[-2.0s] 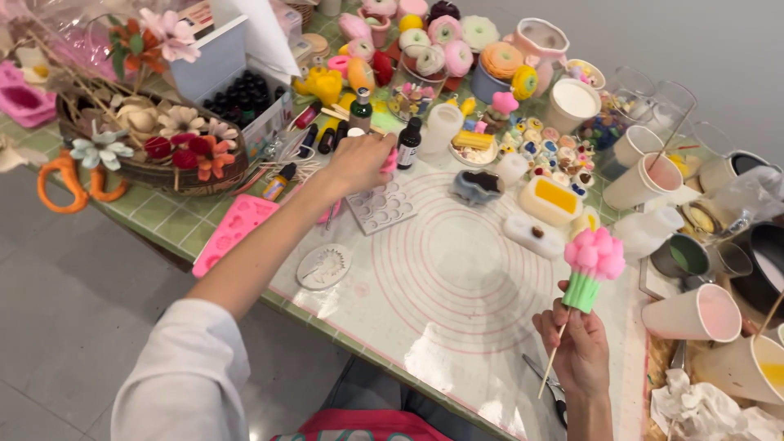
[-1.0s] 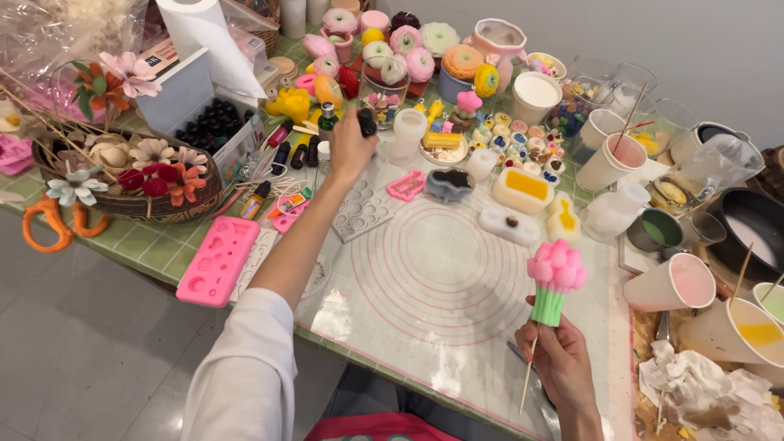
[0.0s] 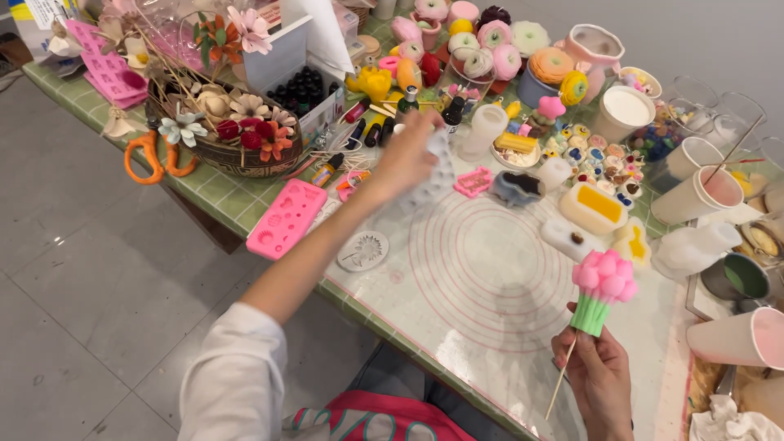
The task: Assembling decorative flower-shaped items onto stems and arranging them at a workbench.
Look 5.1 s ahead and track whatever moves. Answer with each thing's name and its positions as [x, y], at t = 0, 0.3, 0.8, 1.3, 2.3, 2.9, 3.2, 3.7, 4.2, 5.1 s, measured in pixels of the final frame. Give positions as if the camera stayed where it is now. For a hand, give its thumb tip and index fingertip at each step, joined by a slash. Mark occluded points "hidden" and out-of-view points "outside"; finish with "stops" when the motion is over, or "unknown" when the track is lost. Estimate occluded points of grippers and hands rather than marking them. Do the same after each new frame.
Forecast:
pink and green bouquet candle on a stick: [599, 289] [567, 263] [500, 209] [475, 145] [396, 188] [446, 205] stops
gray square silicone mold: [425, 178] [319, 212] [313, 220] stops
black-handled scissors: [607, 388] [607, 388] [607, 388] [607, 388] [688, 408] outside stops
clear box cover lined with brown paper: hidden hidden hidden hidden outside outside outside outside outside [616, 342]
left hand: [428, 162]/[441, 127] [338, 201]/[352, 176] [499, 240]/[501, 237] [475, 179]/[459, 150] [391, 203]/[363, 199] [466, 273]/[459, 266] [523, 353]/[514, 342] outside outside [539, 365]/[550, 251]
right hand: [581, 333]/[570, 308] [549, 305]/[541, 282] [481, 254]/[480, 233] [540, 290]/[544, 268] [618, 421]/[638, 395] [657, 376]/[662, 357] outside outside outside [652, 424]/[672, 402]

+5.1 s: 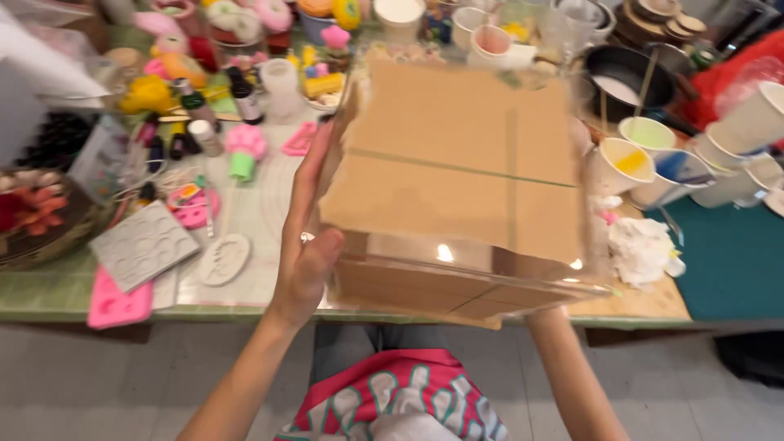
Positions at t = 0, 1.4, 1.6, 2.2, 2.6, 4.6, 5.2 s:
clear box cover lined with brown paper: [453, 190] [392, 188] [362, 167] [711, 173] hidden hidden hidden
square clear and brown box base: [416, 306] [383, 300] [357, 242] stops
left hand: [335, 235]/[323, 138] [297, 221]/[317, 214] [337, 208]/[355, 201] [515, 192]/[528, 177] [605, 191]/[601, 184] [337, 175]/[329, 159] [341, 185]/[339, 172]
right hand: [524, 237]/[531, 213] [462, 238]/[463, 213] [453, 232]/[465, 204] outside unknown

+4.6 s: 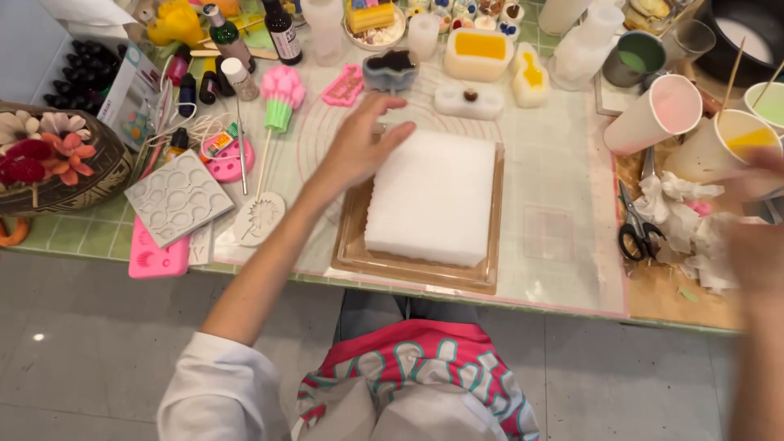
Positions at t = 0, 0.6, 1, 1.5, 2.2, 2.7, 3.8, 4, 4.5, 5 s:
square clear and brown box base: [419, 214] [419, 214] [419, 214] [419, 214] [419, 214] [419, 214] [429, 201] [426, 201] [470, 199] [455, 196]
white foam block: [432, 196] [436, 185] [434, 185] [433, 186] [438, 182] [438, 182] [444, 186] [440, 185] [475, 185] [468, 185]
left hand: [414, 127]/[405, 106] [416, 139]/[414, 122] [414, 142]/[412, 126] [409, 138]/[407, 125] [413, 153]/[413, 146] [431, 166]/[427, 164] [390, 185]/[371, 168] [358, 233]/[347, 215] [385, 140]/[389, 144] [412, 123]/[413, 126]

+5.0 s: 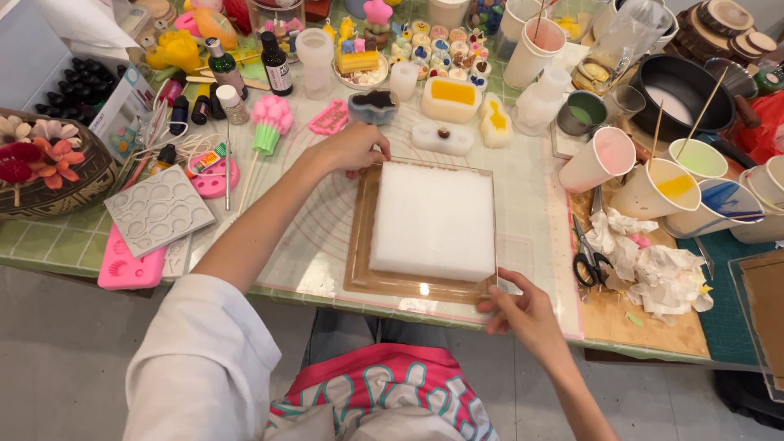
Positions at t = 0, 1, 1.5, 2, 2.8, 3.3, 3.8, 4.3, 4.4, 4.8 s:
left hand: [382, 162]/[383, 164] [442, 164]/[425, 108] [435, 167]/[427, 123] [385, 132]/[376, 100] outside outside outside outside outside outside
right hand: [497, 289]/[498, 272] [503, 156]/[512, 122] [497, 155]/[496, 127] [515, 157]/[499, 134] [465, 171]/[446, 179] [369, 70]/[364, 72] [353, 77]/[347, 83] [356, 79]/[348, 86] [357, 82]/[349, 89] [362, 97]/[354, 101]

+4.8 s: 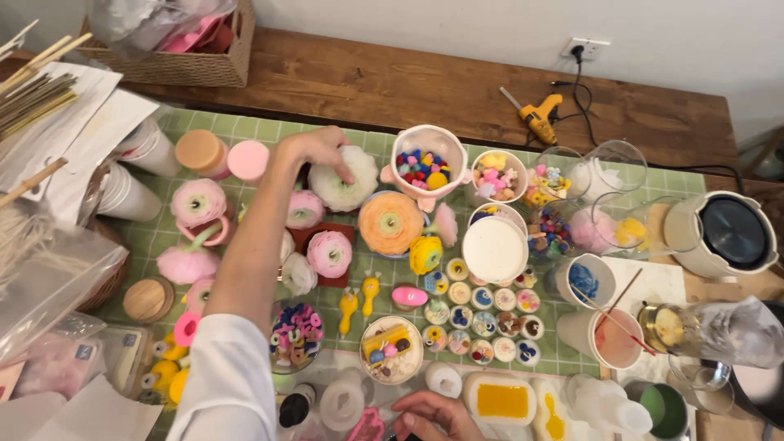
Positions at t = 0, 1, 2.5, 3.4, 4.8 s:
large white flower with pale green center: [344, 176] [407, 420] outside outside outside
left hand: [347, 182]/[352, 165] [371, 222]/[397, 203] outside outside outside
right hand: [408, 419]/[397, 411] [454, 404]/[447, 373] outside outside outside

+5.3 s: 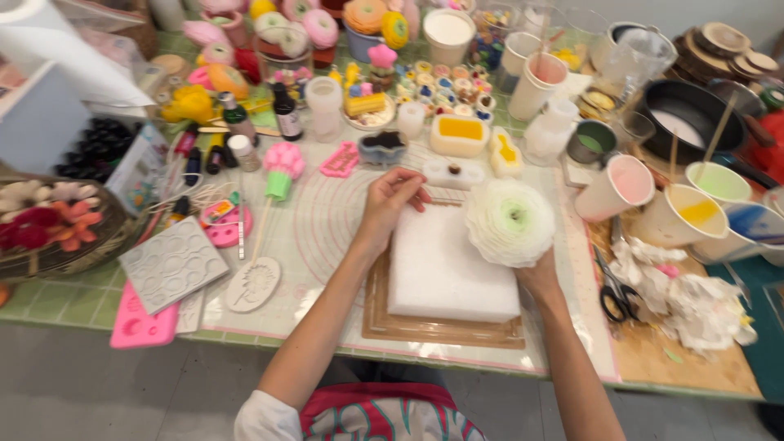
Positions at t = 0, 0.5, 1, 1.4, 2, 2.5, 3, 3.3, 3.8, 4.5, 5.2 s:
large white flower with pale green center: [510, 222] [512, 221] [514, 221] [515, 220] [484, 261] [457, 256] [463, 255] [500, 229] [501, 222] [510, 222] [502, 240]
right hand: [498, 241]/[507, 217] [498, 241]/[507, 218] [501, 241]/[509, 218] [498, 240]/[505, 219] [481, 282]/[493, 242] [463, 278]/[471, 237] [471, 280]/[485, 236] [492, 249]/[498, 220] [492, 243]/[504, 208] [495, 249]/[508, 216] [493, 261]/[504, 233]

